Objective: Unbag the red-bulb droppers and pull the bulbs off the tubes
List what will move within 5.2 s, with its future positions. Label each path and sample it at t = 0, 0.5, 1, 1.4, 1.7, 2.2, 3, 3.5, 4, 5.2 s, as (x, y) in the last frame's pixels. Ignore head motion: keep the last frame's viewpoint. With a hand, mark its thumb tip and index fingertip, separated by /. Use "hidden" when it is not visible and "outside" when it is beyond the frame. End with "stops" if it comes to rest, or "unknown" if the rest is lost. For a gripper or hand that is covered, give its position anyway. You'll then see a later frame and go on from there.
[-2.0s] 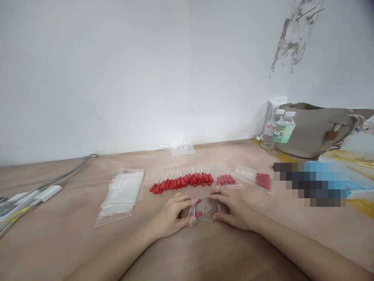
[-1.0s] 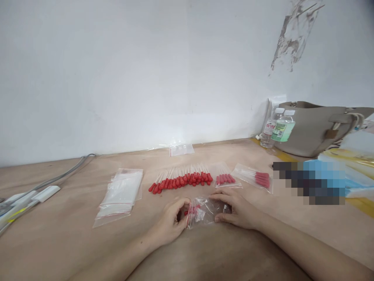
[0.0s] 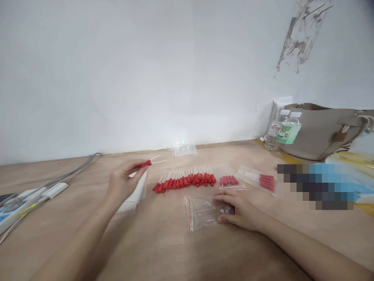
clear zip bag: (207, 212) (207, 213) (201, 223) (204, 221) (198, 220) (129, 185) stops
clear zip bag: (228, 177) (228, 177) (228, 177) (228, 177) (227, 177) (239, 169) (195, 220) (189, 226) (189, 223) (188, 222)
bunch of red-bulb droppers: (150, 162) (172, 181) hidden hidden hidden hidden hidden hidden hidden hidden
left hand: (148, 168)/(149, 164) (174, 183)/(178, 179) (193, 236)/(202, 212) (189, 227)/(186, 210) (180, 217)/(183, 211) (127, 189)/(123, 182) (193, 235)/(203, 212) (201, 211)/(215, 208) (205, 209)/(214, 207) (202, 205)/(204, 210)
right hand: (219, 221)/(213, 200) (219, 221)/(213, 202) (219, 230)/(206, 207) (234, 189)/(227, 186) (234, 183)/(234, 186) (255, 162)/(255, 167) (211, 219)/(211, 208) (210, 215)/(209, 200) (205, 215)/(205, 200) (206, 211)/(209, 197)

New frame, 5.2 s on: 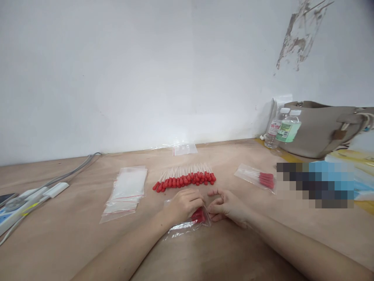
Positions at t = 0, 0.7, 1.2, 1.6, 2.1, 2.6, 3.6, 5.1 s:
clear zip bag: (188, 220) (188, 220) (188, 219) (189, 213) (192, 213) (192, 208) (195, 209) (197, 208)
bunch of red-bulb droppers: hidden hidden hidden hidden (194, 205) (197, 204) (224, 183) (218, 176)
bunch of red-bulb droppers: hidden hidden hidden hidden (196, 218) (195, 213) (202, 212) (202, 212)
left hand: (202, 203)/(204, 208) (203, 204)/(202, 208) (200, 203)/(204, 206) (200, 203)/(198, 207) (193, 211)/(198, 197) (191, 219)/(193, 197) (191, 220)/(194, 199) (191, 220)/(193, 201)
right hand: (206, 209)/(209, 195) (204, 207)/(205, 197) (208, 208)/(207, 211) (208, 207)/(208, 211) (207, 201)/(203, 206) (202, 211)/(203, 201) (229, 177)/(226, 177) (213, 209)/(210, 208)

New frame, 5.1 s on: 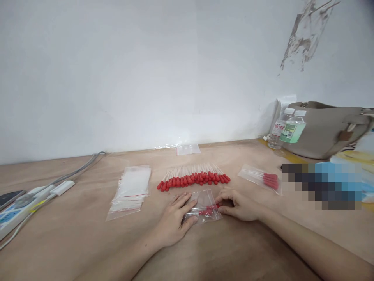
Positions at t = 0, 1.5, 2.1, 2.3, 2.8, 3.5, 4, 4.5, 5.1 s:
clear zip bag: (201, 208) (196, 207) (195, 218) (191, 220) (186, 222) (133, 190) (135, 186) stops
clear zip bag: (261, 179) (261, 179) (261, 179) (261, 179) (261, 179) (269, 184) (216, 218) (209, 213) (206, 221)
bunch of red-bulb droppers: (206, 211) (217, 198) (230, 161) (221, 170) hidden hidden hidden hidden hidden
left hand: (196, 219)/(197, 200) (196, 221)/(192, 207) (203, 226)/(211, 210) (202, 218)/(205, 203) (187, 212)/(187, 204) (137, 183)/(134, 174) (205, 240)/(215, 234) (207, 230)/(212, 214) (213, 201)/(221, 200)
right hand: (218, 208)/(214, 207) (223, 189)/(219, 190) (237, 165)/(233, 161) (227, 175)/(221, 171) (239, 169)/(238, 166) (257, 178)/(265, 179) (207, 215)/(203, 207) (218, 208)/(229, 216) (212, 209)/(222, 214)

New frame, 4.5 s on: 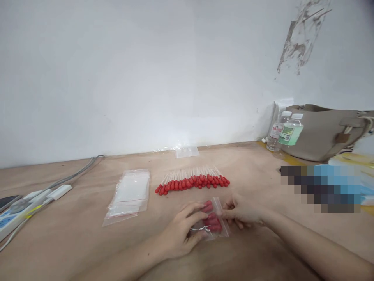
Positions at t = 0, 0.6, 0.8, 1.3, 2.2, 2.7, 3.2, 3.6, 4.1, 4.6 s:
clear zip bag: (206, 219) (201, 228) (201, 228) (198, 228) (198, 227) (196, 212) (199, 216) (197, 212) stops
bunch of red-bulb droppers: hidden hidden hidden hidden hidden hidden (202, 209) (202, 208) (203, 208) (213, 202)
left hand: (205, 235)/(210, 219) (211, 206)/(219, 204) (213, 208)/(217, 209) (210, 206)/(212, 213) (214, 211)/(211, 214) (206, 201)/(210, 202) (195, 225)/(199, 203) (194, 220)/(198, 205) stops
right hand: (216, 213)/(228, 221) (211, 213)/(221, 219) (211, 215)/(220, 217) (218, 216)/(219, 217) (219, 215)/(220, 220) (221, 218)/(219, 218) (213, 224)/(206, 212) (210, 222)/(209, 209) (207, 212)/(206, 210) (217, 202)/(215, 200)

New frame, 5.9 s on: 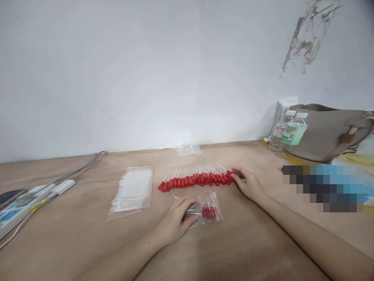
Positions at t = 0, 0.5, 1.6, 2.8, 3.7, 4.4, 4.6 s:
clear zip bag: (200, 210) (200, 210) (198, 212) (192, 219) (134, 191) (129, 192) (129, 192)
bunch of red-bulb droppers: (205, 212) (205, 212) (213, 209) (223, 172) hidden hidden hidden
left hand: (195, 216)/(200, 203) (196, 216)/(199, 201) (200, 228)/(204, 202) (201, 225)/(208, 207) (134, 178)/(128, 171) (160, 182)/(161, 175) (180, 189)/(182, 180)
right hand: (233, 175)/(231, 170) (231, 174)/(229, 172) (217, 215)/(213, 210) (228, 177)/(221, 174) (217, 203)/(216, 205) stops

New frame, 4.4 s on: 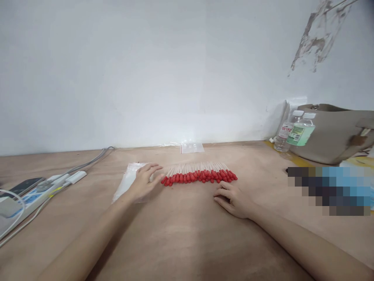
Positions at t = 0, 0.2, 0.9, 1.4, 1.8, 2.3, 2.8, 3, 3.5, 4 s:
red rubber dropper bulb: hidden hidden (180, 183) (186, 196) (188, 196) (190, 200) (190, 201) (189, 202) (168, 192) (167, 191)
clear dropper tube: hidden hidden (187, 175) (196, 191) (198, 196) (196, 200) (198, 201) (198, 202) (201, 186) (199, 187)
left hand: (163, 177)/(164, 170) (182, 184)/(184, 176) (177, 187)/(179, 182) (179, 202)/(184, 200) (188, 204)/(192, 191) (193, 200)/(194, 201) (192, 201)/(191, 206) (189, 201)/(188, 206) (169, 194)/(174, 187) (171, 194)/(167, 192)
right hand: (217, 199)/(215, 199) (218, 199)/(215, 199) (218, 194)/(213, 185) (202, 197)/(196, 185) (199, 198)/(195, 194) (198, 199)/(202, 202) (200, 201)/(202, 204) (204, 200)/(204, 202) (209, 192)/(204, 192) (197, 201)/(199, 198)

